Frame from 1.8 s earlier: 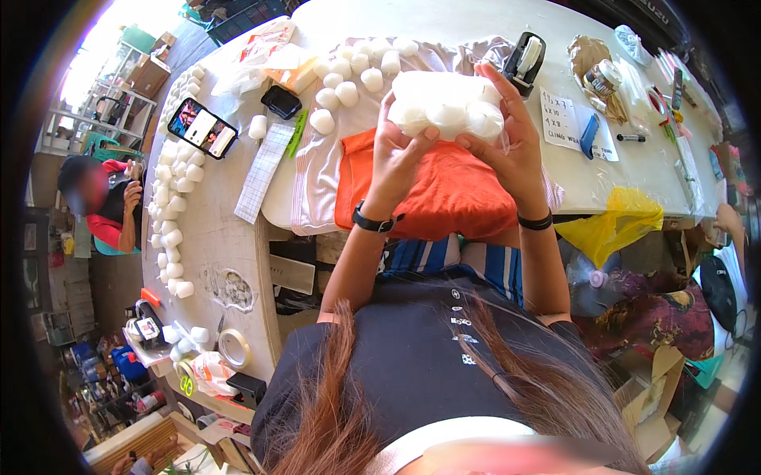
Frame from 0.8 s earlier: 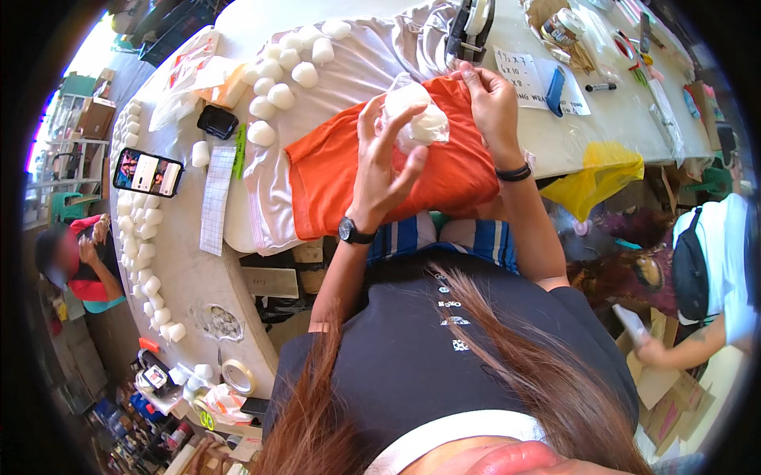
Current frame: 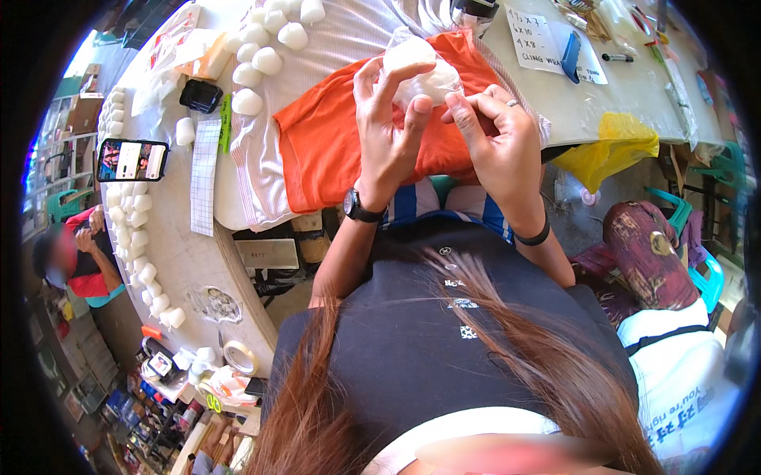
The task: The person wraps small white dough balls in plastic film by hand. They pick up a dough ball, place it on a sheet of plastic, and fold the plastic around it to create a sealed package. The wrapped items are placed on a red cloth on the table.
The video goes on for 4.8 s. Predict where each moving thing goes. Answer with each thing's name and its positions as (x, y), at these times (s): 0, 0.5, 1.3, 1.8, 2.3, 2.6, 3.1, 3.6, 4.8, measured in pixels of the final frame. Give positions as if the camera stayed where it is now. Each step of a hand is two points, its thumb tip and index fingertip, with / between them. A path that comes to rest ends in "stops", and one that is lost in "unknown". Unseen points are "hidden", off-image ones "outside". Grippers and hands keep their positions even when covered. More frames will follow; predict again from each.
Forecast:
plastic-wrapped pack of white balls: (421, 69) (419, 74) (412, 74) (413, 77) (420, 79) (420, 77) (414, 78) (411, 78) (417, 92)
left hand: (442, 103)/(428, 68) (443, 87)/(424, 68) (426, 88)/(409, 80) (424, 93)/(414, 80) (438, 112)/(438, 82) (435, 113)/(442, 66) (423, 121)/(440, 82) (454, 99)/(425, 80) (447, 124)/(462, 99)
right hand: (448, 103)/(454, 108) (447, 109)/(448, 116) (500, 42)/(499, 42) outside (483, 38)/(484, 38) (483, 80)/(474, 90) (444, 110)/(443, 117) (448, 111)/(445, 98) outside/(468, 4)

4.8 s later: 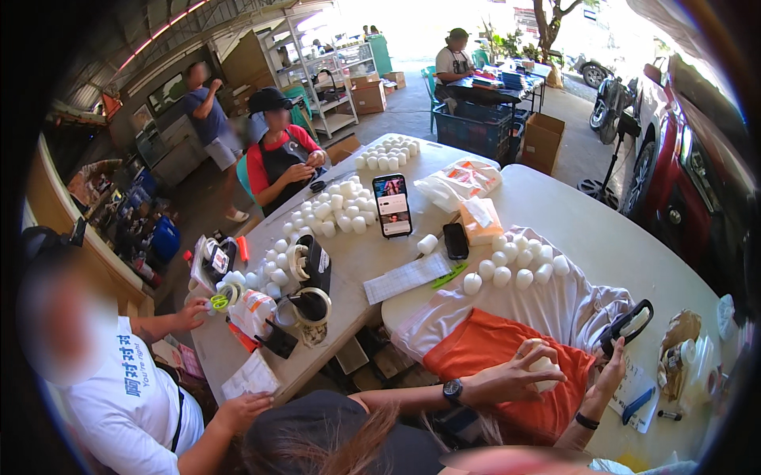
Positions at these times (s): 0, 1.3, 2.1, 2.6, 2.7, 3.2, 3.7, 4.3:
plastic-wrapped pack of white balls: (542, 370) (547, 366) (549, 355) (543, 353) (544, 356) (550, 357) stops
left hand: (538, 399)/(558, 391) (546, 396)/(554, 387) (540, 388)/(547, 378) (535, 378)/(543, 348) (536, 381)/(536, 339) (540, 378)/(545, 342) (544, 380)/(555, 346) (543, 381)/(562, 360)
right hand: (624, 340)/(611, 336) (594, 362)/(592, 371) (568, 371)/(580, 346) (555, 377)/(587, 351) (583, 381)/(589, 366) (583, 370)/(559, 353) (569, 374)/(549, 370) (560, 379)/(548, 379)

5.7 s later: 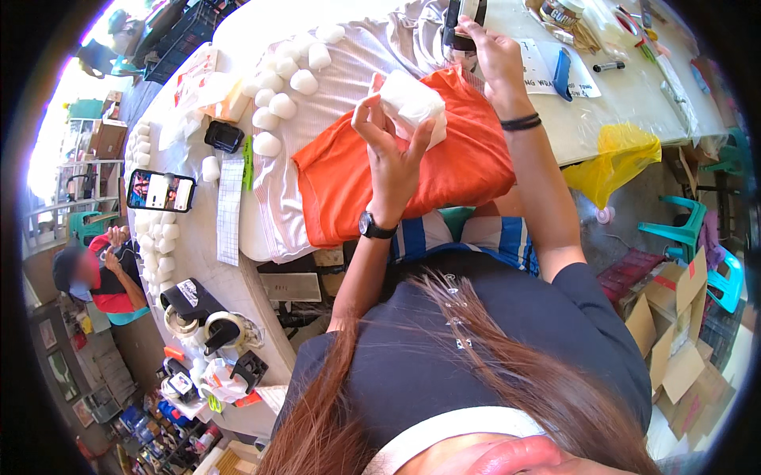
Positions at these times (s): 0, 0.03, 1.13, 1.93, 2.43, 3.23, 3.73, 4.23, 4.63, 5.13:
plastic-wrapped pack of white balls: (413, 106) (413, 107) (417, 99) (416, 101) (418, 102) (420, 98) (422, 96) (407, 114) (434, 127) (412, 136)
left hand: (427, 123)/(375, 95) (428, 121)/(375, 95) (434, 118)/(421, 98) (435, 123)/(385, 83) (434, 127)/(384, 87) (436, 128)/(414, 96) (429, 127)/(417, 98) (425, 132)/(377, 105) (374, 122)/(388, 80) (380, 145)/(381, 109)
right hand: (470, 21)/(463, 30) (463, 19)/(457, 28) (438, 113)/(437, 118) (484, 34)/(478, 41) (461, 53)/(462, 59) (454, 103)/(446, 113) (437, 122)/(443, 125) (425, 156)/(446, 119) (440, 175)/(455, 95) (418, 178)/(423, 114)

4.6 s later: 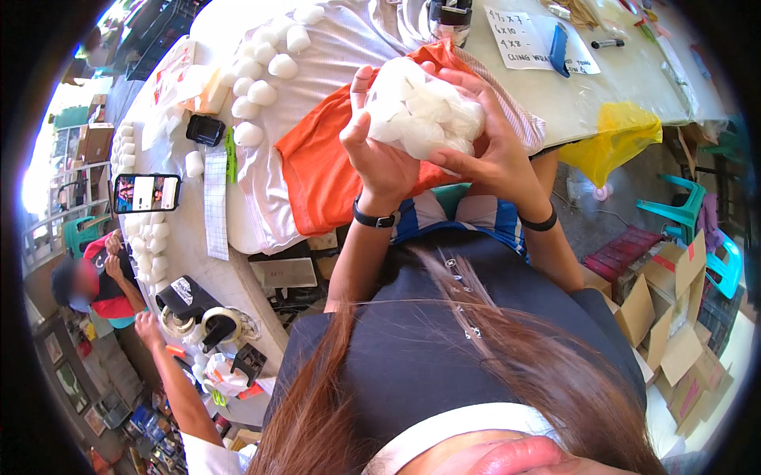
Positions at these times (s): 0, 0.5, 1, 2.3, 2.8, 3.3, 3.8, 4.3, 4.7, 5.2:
plastic-wrapped pack of white balls: (422, 110) (401, 120) outside outside stops
clear plastic bag: hidden hidden hidden hidden hidden hidden (293, 394) (290, 402) (200, 352) (292, 149)
left hand: (355, 109)/(370, 63) (364, 133)/(365, 93) (259, 173)/(278, 146) (230, 220)/(216, 211) (194, 387)/(177, 386) outside (292, 388)/(299, 398) (280, 421)/(289, 426) (211, 340)/(213, 328) (260, 178)/(239, 159)
right hand: (429, 162)/(443, 75) (406, 166)/(409, 96) outside outside (261, 208)/(243, 187) (280, 189)/(263, 173) (294, 179)/(278, 166) (301, 167)/(286, 157) (261, 199)/(242, 192) (338, 117)/(324, 106)

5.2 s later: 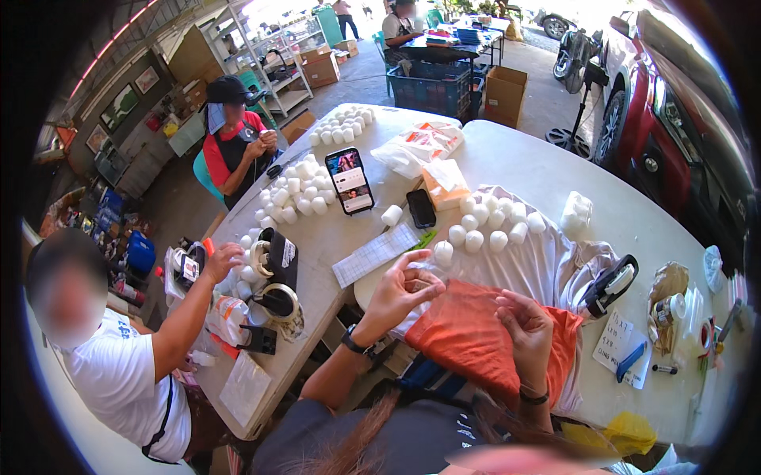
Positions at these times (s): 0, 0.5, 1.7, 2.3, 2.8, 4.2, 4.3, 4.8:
clear plastic bag: (466, 297) (496, 302) (485, 334) (503, 305) (484, 307) (492, 311) (483, 307) (479, 297)
small white ball: (498, 240) (498, 240) (498, 240) (498, 240) (498, 240) (501, 332) (498, 329) (495, 313)
left hand: (437, 290)/(432, 260) (466, 281)/(462, 286) (482, 319)/(492, 314) (486, 340)/(494, 318) (478, 348)/(489, 346) (485, 340)/(502, 316) (481, 339)/(498, 317) (479, 346)/(496, 326)
right hand: (503, 310)/(503, 297) (538, 311)/(533, 306) (508, 347)/(505, 331) (510, 344)/(514, 343) (507, 345)/(506, 324) (499, 342)/(510, 330) (498, 338)/(510, 325) (496, 326)/(503, 305)

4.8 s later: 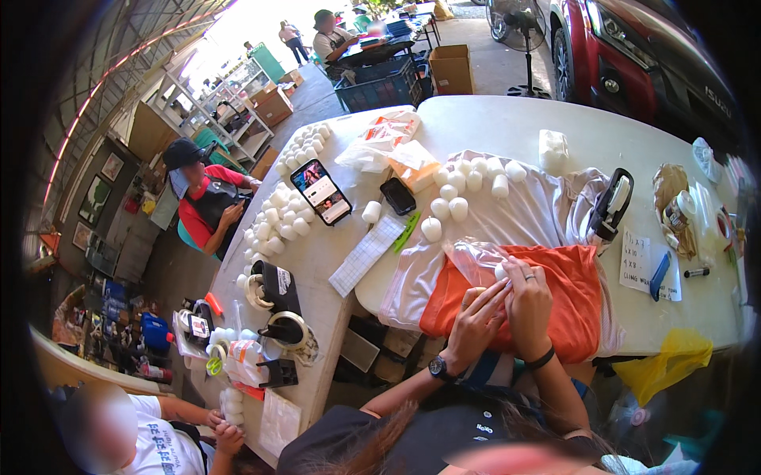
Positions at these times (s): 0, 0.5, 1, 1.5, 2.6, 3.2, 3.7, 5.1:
small white ball: (503, 272) (486, 272) (504, 264) (504, 265) hidden hidden (470, 270) (469, 270)
small white ball: (515, 171) (515, 171) (515, 171) (527, 161) hidden hidden (485, 257) (486, 264)
small white ball: (458, 209) (458, 209) (458, 209) (458, 209) (458, 209) (458, 209) (458, 209) (480, 291)
left hand: (499, 312)/(508, 285) (495, 309)/(502, 286) (492, 309)/(505, 287) (496, 311)/(505, 289) (495, 308)/(500, 282) (488, 308)/(491, 290) (484, 317)/(487, 292) (478, 315)/(484, 290)
right hand: (509, 286)/(509, 262) (508, 280)/(504, 265) (529, 246)/(520, 234) (525, 171)/(523, 157) (518, 297)/(517, 280) (498, 289)/(483, 267) (487, 282)/(482, 265) (489, 313)/(493, 286)

